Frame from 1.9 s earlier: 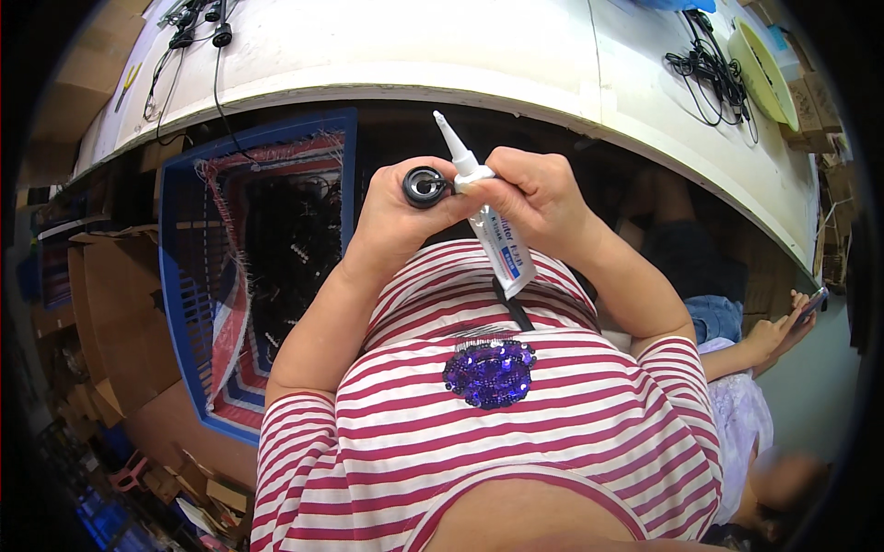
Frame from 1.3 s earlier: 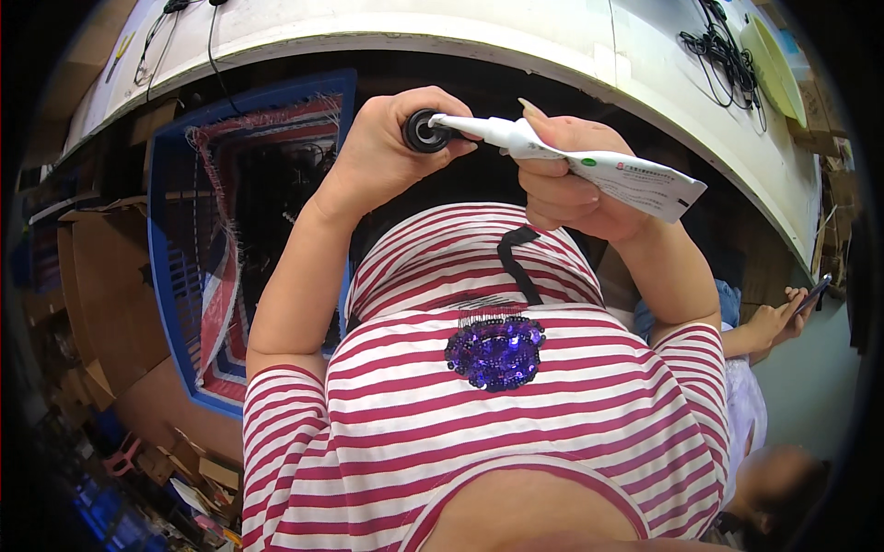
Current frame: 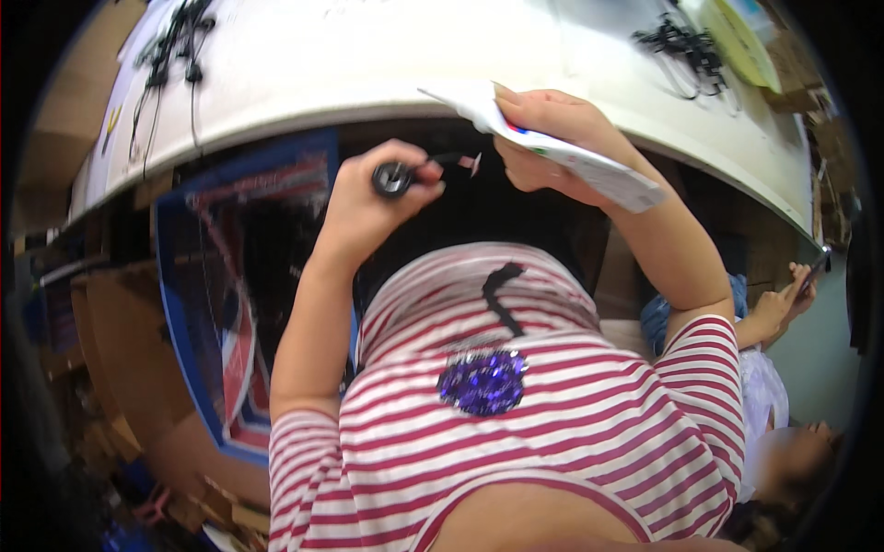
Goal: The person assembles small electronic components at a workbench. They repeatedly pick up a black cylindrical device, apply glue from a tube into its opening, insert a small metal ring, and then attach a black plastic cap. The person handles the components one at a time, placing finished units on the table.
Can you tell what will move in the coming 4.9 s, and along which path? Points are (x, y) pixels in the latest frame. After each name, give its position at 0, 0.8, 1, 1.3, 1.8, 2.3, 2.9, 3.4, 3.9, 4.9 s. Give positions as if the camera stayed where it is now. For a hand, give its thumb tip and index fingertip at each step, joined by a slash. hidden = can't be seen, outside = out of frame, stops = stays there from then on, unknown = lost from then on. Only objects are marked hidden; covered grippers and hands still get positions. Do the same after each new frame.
black cylindrical lamp housing with cable: (392, 179) (349, 153) (354, 150) (364, 156) (385, 173) (342, 163) (427, 205) (423, 201) (377, 175) (377, 187)
white glue tube: (552, 145) outside stops
left hand: (431, 193)/(428, 169) (378, 174)/(360, 109) (381, 173)/(356, 97) (389, 180)/(361, 96) (424, 211)/(399, 112) (382, 193)/(362, 116) (407, 224)/(435, 186) (421, 221)/(441, 184) (400, 195)/(396, 153) (387, 203)/(400, 177)
right hand: (496, 92)/(499, 140) (473, 99)/(456, 104) (442, 233)/(410, 187) (430, 236)/(428, 243) (416, 244)/(420, 248) (423, 225)/(405, 201) (424, 203)/(418, 196) (426, 200)/(418, 187) (439, 221)/(437, 211) (415, 31)/(430, 23)

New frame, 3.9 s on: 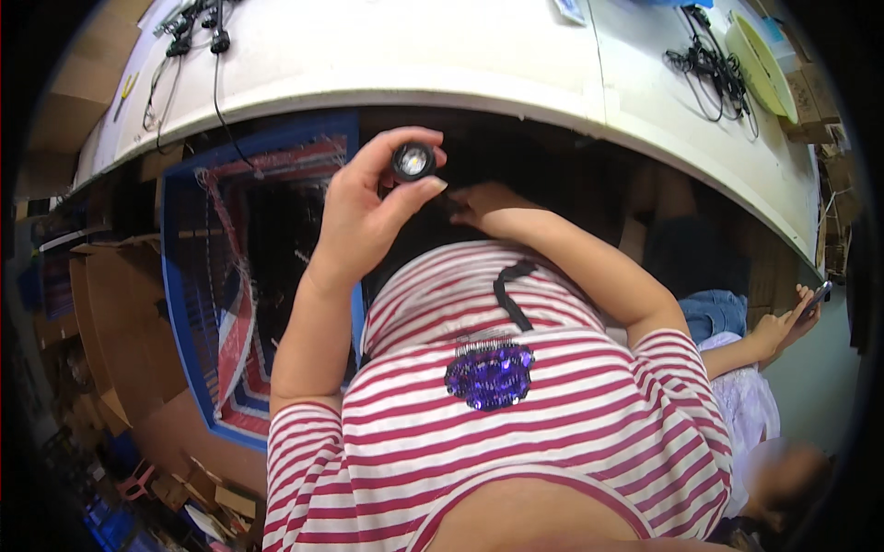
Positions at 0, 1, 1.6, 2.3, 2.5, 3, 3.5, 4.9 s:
black cylindrical lamp housing with cable: (413, 161) (409, 174) (421, 133) (420, 140) (409, 145) (397, 143) (411, 148) (413, 169)
small clear round lens: hidden (459, 37) (426, 124) (417, 138) (407, 143) (395, 142) (408, 147) (410, 166)
handful of black plastic caps: hidden hidden hidden hidden hidden hidden outside (622, 7)
left hand: (435, 184)/(433, 141) (421, 191)/(431, 167) (436, 162)/(438, 136) (435, 163)/(443, 140) (424, 164)/(434, 145) (409, 160)/(421, 145) (413, 167)/(425, 151) (426, 193)/(433, 173)
right hand: (458, 215)/(457, 204) (458, 23)/(472, 17) (444, 134)/(428, 110) outside outside outside outside (618, 31)/(610, 4)

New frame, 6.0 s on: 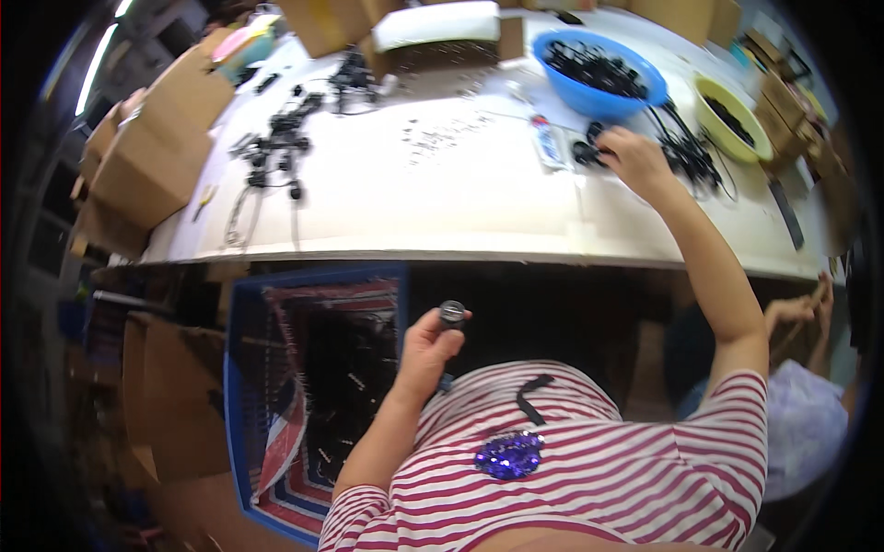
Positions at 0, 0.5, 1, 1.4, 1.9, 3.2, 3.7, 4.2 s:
black cylindrical lamp housing with cable: (452, 315) (439, 320) (467, 316) (475, 308) (487, 319) (497, 337) stops
small clear round lens: (452, 310) (439, 316) (468, 313) (477, 303) hidden hidden hidden hidden
black plastic ring cap: hidden hidden (608, 158) (579, 170) (491, 317) (510, 333) (517, 333) (518, 334)
left hand: (461, 332)/(464, 315) (450, 333)/(456, 318) (474, 336)/(479, 313) (483, 328)/(486, 306) (497, 337)/(498, 318) (505, 352)/(510, 341) (511, 352)/(516, 341) (513, 353)/(516, 339)
right hand: (604, 156)/(603, 147) (614, 146)/(612, 138) (601, 168)/(611, 152) (586, 189)/(585, 169) (506, 328)/(490, 301) (525, 345)/(499, 319) (527, 351)/(505, 319) (526, 355)/(508, 318)

